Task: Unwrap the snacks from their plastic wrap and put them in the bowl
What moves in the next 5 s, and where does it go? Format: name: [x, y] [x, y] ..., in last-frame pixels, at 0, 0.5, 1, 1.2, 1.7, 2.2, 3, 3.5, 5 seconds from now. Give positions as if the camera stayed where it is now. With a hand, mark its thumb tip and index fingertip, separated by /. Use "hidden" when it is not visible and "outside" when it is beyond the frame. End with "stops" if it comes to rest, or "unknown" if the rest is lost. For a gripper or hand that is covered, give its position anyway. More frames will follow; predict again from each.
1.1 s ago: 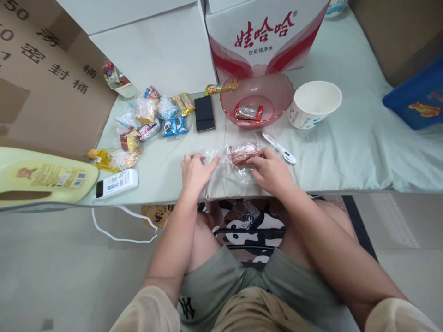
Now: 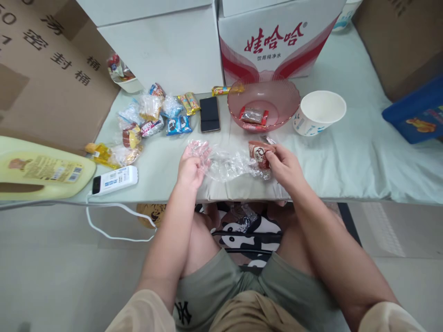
reddish-brown snack packet: [262, 154] [262, 95] stops
clear plastic wrap: [226, 164] [231, 161] [219, 163] [227, 160] [233, 153] [230, 158] [224, 176] [243, 189] [244, 172]
left hand: [203, 165]/[200, 143] [207, 156]/[202, 145] [190, 154]/[174, 138] [211, 177]/[209, 161] [201, 166]/[194, 167] [198, 164]/[186, 147] [200, 170]/[195, 152] [224, 173]/[221, 157] [225, 155]/[223, 159]
right hand: [264, 152]/[264, 158] [260, 157]/[259, 140] [249, 184]/[239, 172] [254, 164]/[250, 166] [268, 157]/[264, 149] [268, 147]/[272, 150] [260, 192]/[246, 169] [246, 183]/[241, 167] [259, 161]/[253, 165]

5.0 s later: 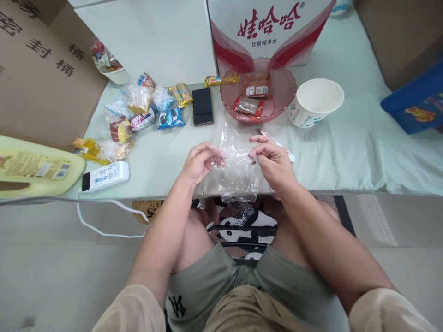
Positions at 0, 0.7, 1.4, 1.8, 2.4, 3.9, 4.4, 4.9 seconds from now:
clear plastic wrap: [237, 166] [229, 168] [231, 163] [235, 166] [246, 143] hidden hidden hidden
left hand: [217, 148]/[215, 153] [215, 160]/[216, 143] [223, 159]/[217, 148] [220, 162]/[213, 162] [218, 150]/[209, 141] [236, 141]/[234, 142] unknown
right hand: [252, 155]/[246, 159] [238, 161]/[242, 143] [242, 158]/[244, 153] [259, 147]/[250, 164] [255, 156]/[252, 154] [294, 98]/[302, 102] [188, 133]/[170, 128] [181, 138]/[170, 126]

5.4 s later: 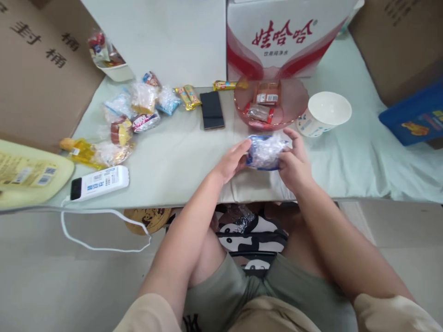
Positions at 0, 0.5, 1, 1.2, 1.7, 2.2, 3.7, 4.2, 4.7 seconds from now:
blue snack packet: [267, 152] [235, 144] [237, 151] [244, 153] [240, 149] [244, 163] [246, 162] [246, 170] [266, 153]
clear plastic wrap: [269, 150] [241, 143] [242, 151] [248, 151] [242, 148] [233, 154] [237, 184] [237, 178] [237, 175]
white utility knife: hidden [287, 150] [268, 161] [264, 161] [286, 155] [293, 160] stops
left hand: [253, 142]/[258, 148] [237, 143]/[230, 135] [241, 161]/[236, 138] [244, 160]/[242, 140] [242, 157]/[240, 152] [223, 141]/[219, 144] [234, 161]/[231, 163] [227, 141]/[221, 149] [213, 142]/[212, 146]
right hand: [275, 154]/[279, 132] [285, 158]/[286, 150] [267, 164]/[261, 160] [264, 163]/[258, 161] [286, 156]/[282, 152] [267, 168]/[260, 165] [256, 174]/[252, 171] [254, 176]/[243, 158] [261, 153]/[265, 140]

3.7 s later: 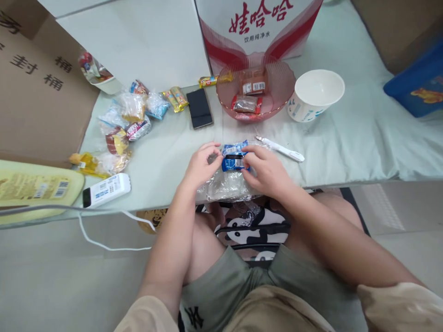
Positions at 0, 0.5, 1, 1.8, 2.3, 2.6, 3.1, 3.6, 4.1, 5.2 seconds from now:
blue snack packet: [235, 157] [237, 165] [252, 145] [255, 94] stops
clear plastic wrap: [227, 180] [226, 174] [228, 171] [223, 172] [230, 166] [230, 167] [222, 167] [237, 198] [234, 168] [231, 160]
left hand: [223, 157]/[220, 160] [210, 139]/[206, 147] [200, 141]/[199, 145] [192, 143]/[189, 141] [212, 167]/[212, 153] [204, 162]/[206, 158] [190, 146]/[189, 149] [212, 153]/[212, 160] [198, 138]/[222, 145] [221, 159]/[218, 151]
right hand: [245, 168]/[241, 166] [244, 170]/[232, 153] [245, 147]/[251, 133] [251, 179]/[240, 153] [255, 163]/[250, 151] [259, 160]/[256, 156] [258, 161]/[261, 150] [262, 149]/[258, 142] [241, 157]/[245, 161] [245, 156]/[239, 146]

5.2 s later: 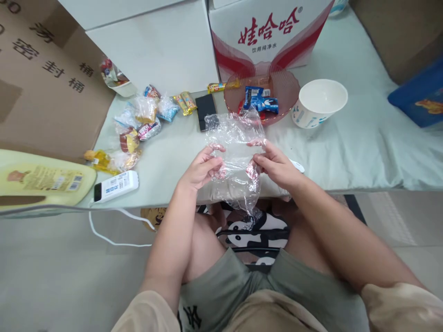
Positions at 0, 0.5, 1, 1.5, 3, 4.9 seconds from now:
clear plastic wrap: [235, 161] [239, 166] [230, 178] [241, 162] [243, 151] hidden
left hand: [226, 159]/[223, 152] [215, 157]/[224, 154] [224, 160]/[213, 132] [236, 161]/[233, 157] [236, 158]/[229, 148] [229, 154]/[227, 160]
right hand: [249, 157]/[243, 149] [259, 149]/[250, 142] [242, 166]/[247, 160] [256, 147]/[261, 129] [249, 158]/[253, 157] [310, 105]/[314, 107]

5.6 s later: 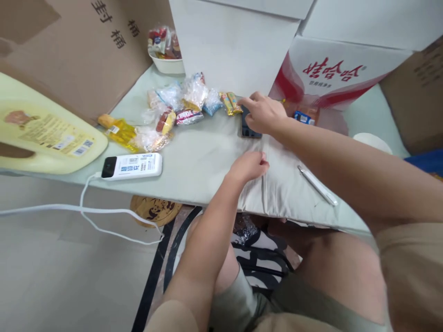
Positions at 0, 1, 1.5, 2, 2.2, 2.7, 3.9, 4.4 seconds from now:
yellow snack packet in clear wrap: [231, 103] [305, 141] [302, 156] [297, 156] [280, 154] [267, 149] [282, 165] [283, 169]
white utility knife: [318, 185] [318, 185] [318, 185] [318, 185] [318, 185] [317, 180] [330, 168] [330, 168]
left hand: [264, 165]/[260, 168] [270, 157]/[267, 161] [288, 130]/[304, 147] [312, 164]/[295, 156] [295, 155]/[278, 146] [280, 149]/[267, 143] [278, 134]/[275, 141] [266, 138]/[256, 139]
right hand: [249, 117]/[238, 105] [310, 155]/[324, 141] [296, 174]/[298, 172] [290, 176]/[294, 174] [302, 171]/[304, 169] [311, 175]/[309, 176] [291, 185]/[288, 167] [313, 183]/[312, 183]

